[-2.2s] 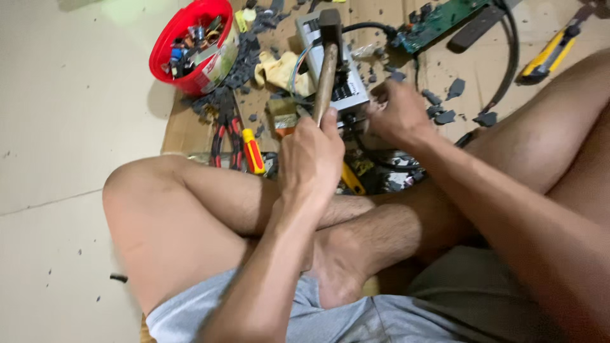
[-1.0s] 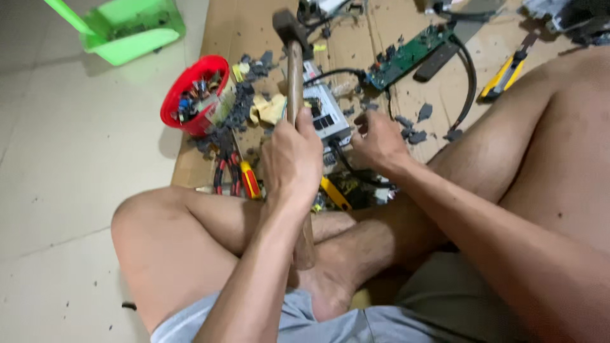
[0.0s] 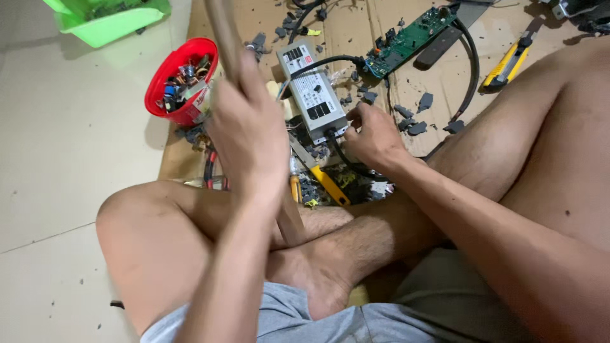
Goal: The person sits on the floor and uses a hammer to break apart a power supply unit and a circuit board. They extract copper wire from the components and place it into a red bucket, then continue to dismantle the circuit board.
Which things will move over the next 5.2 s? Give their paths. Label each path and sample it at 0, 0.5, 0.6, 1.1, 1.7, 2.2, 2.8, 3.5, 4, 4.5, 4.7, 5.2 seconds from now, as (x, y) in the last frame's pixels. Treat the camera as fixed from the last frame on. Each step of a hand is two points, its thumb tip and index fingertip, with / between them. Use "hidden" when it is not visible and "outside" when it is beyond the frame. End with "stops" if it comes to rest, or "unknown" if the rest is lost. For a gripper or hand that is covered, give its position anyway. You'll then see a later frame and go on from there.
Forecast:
wooden-handled hammer: (246, 95) (253, 184) (254, 192) (260, 193) (299, 161) (291, 160) (287, 172) (297, 157) (300, 158) (282, 158) (274, 158) (288, 151)
small transformer with copper coil: (307, 98) (307, 98) (304, 97) (292, 97) (324, 104) (315, 101) (304, 109) (310, 99) stops
left hand: (233, 60)/(256, 86) (245, 160)/(257, 181) (247, 164)/(266, 187) (250, 161)/(272, 192) (306, 144)/(303, 165) (297, 138)/(294, 163) (294, 151)/(293, 175) (308, 137)/(303, 159) (314, 139)/(303, 162) unknown
right hand: (350, 129)/(350, 119) (276, 128)/(273, 115) (264, 138)/(263, 116) (302, 104)/(308, 86) (345, 132)/(357, 108) (319, 112)/(328, 94) (315, 117)/(333, 101) (343, 138)/(354, 121) (343, 142)/(347, 132) (352, 133)/(350, 127) (353, 127)/(355, 123) (347, 120)/(348, 119)

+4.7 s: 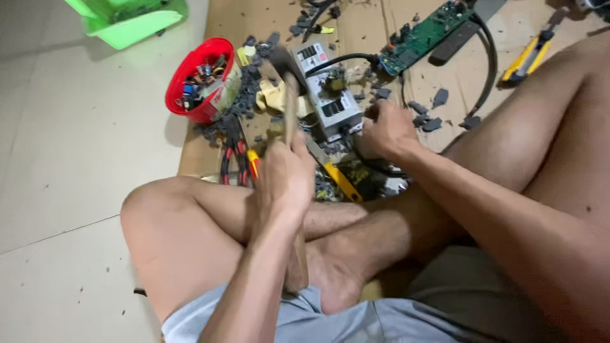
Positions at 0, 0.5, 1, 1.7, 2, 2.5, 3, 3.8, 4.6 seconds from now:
wooden-handled hammer: (290, 157) (303, 150) (303, 178) (316, 182) (319, 179) (311, 187) stops
small transformer with copper coil: (334, 83) (334, 83) (316, 84) (340, 101) (345, 101) (345, 105) (343, 109) (344, 101) (347, 99)
left hand: (305, 135)/(299, 159) (304, 130)/(304, 151) (310, 151)/(306, 173) (322, 152)/(320, 177) (325, 152)/(323, 174) (316, 156)/(314, 182) (312, 150)/(310, 176) (318, 152)/(315, 177) (315, 155)/(312, 181)
right hand: (368, 128)/(370, 124) (361, 122)/(363, 120) (330, 92)/(347, 74) (346, 98)/(355, 94) (352, 95)/(360, 93) (380, 108)/(386, 90) (343, 116)/(351, 102) (342, 109)/(354, 109) (344, 105)/(354, 93)

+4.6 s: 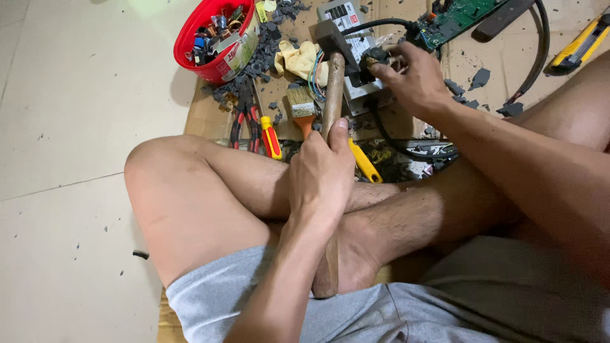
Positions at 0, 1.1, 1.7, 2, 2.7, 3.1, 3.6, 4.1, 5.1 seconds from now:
wooden-handled hammer: (330, 152) (330, 159) (330, 147) (337, 119) (320, 123) (311, 125) (325, 137) (315, 152) (332, 160)
small transformer with copper coil: (376, 61) (376, 65) (364, 67) (372, 66) (380, 65) (360, 49) (360, 47) (370, 63) (370, 63)
scrap of yellow tape: hidden hidden (363, 55) (365, 54) (359, 39) (356, 31) (356, 35) (406, 33) hidden
left hand: (341, 119)/(331, 149) (341, 127)/(331, 157) (342, 117)/(331, 144) (356, 95)/(341, 123) unknown
right hand: (374, 67)/(385, 54) (376, 74)/(369, 44) (372, 71)/(386, 47) (370, 71)/(380, 61) (371, 82)/(386, 58) (411, 70)/(406, 52) (367, 41)/(368, 16) (401, 39)/(403, 42) (382, 67)/(384, 61)

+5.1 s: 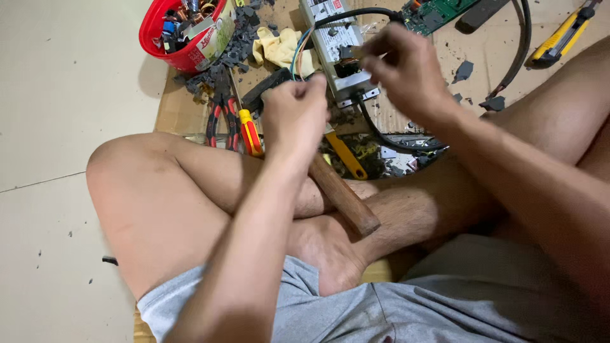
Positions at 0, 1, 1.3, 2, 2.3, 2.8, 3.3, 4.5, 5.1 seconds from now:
small transformer with copper coil: (349, 59) (349, 59) (349, 59) (350, 56) (348, 72) (340, 93) (343, 109) (343, 115) (357, 130)
left hand: (321, 80)/(324, 97) (304, 97)/(308, 98) outside (304, 111)/(311, 114) (332, 93)/(316, 89) (347, 99)/(334, 98) (335, 105)/(332, 111) (336, 95)/(340, 101) (189, 51)/(211, 58)
right hand: (366, 59)/(367, 53) (342, 69)/(342, 93) (357, 73)/(357, 89) (359, 61)/(363, 59) (363, 72)/(359, 74) (355, 92)/(347, 92) (351, 101)/(344, 111) (343, 101)/(336, 97) (352, 144)/(350, 123)

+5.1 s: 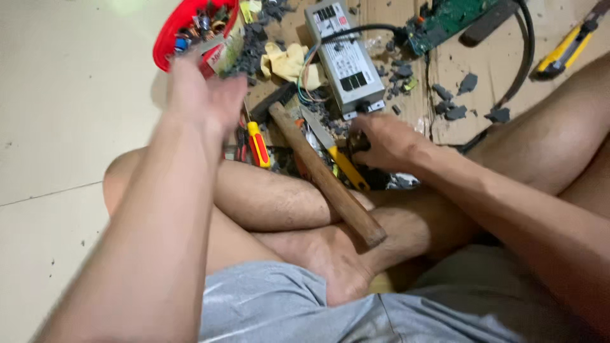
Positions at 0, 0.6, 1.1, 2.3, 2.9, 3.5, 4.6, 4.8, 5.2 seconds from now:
small transformer with copper coil: (357, 141) (339, 109) (339, 110) (311, 120) (349, 112) (326, 103) (349, 123) (345, 122) (343, 123)
left hand: (194, 68)/(215, 74) (346, 114)/(325, 111) (334, 105)/(331, 113) (300, 120)/(306, 131) (338, 103)/(342, 114) (323, 88)/(324, 94) (343, 123)/(339, 127) (340, 122)/(339, 125) (337, 121)/(342, 123)
right hand: (353, 154)/(351, 133) (346, 97)/(339, 115) (345, 113)/(341, 118) (297, 88)/(300, 78) (350, 111)/(351, 127) (319, 79)/(318, 117) (355, 89)/(353, 132) (355, 97)/(354, 143) (363, 92)/(354, 137)

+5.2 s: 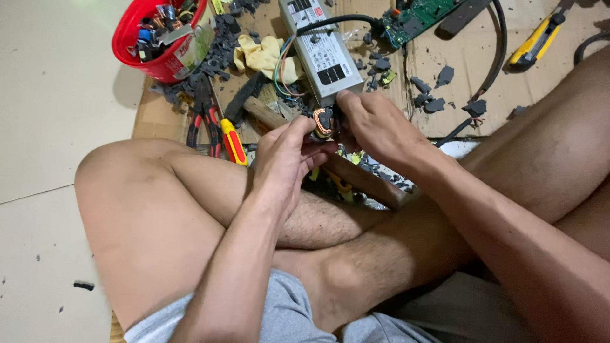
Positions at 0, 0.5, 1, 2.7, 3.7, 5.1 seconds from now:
small transformer with copper coil: (324, 122) (326, 124) (323, 121) (294, 124) (320, 133) (318, 126)
left hand: (318, 120)/(324, 122) (325, 121)/(326, 122) (317, 116)/(321, 121) (278, 126)/(297, 125) (333, 128)/(330, 129) (309, 126)/(311, 124)
right hand: (344, 89)/(337, 137) (335, 99)/(327, 128) (334, 97)/(328, 136) (301, 54)/(300, 49) (324, 109)/(329, 124) (341, 100)/(332, 116)

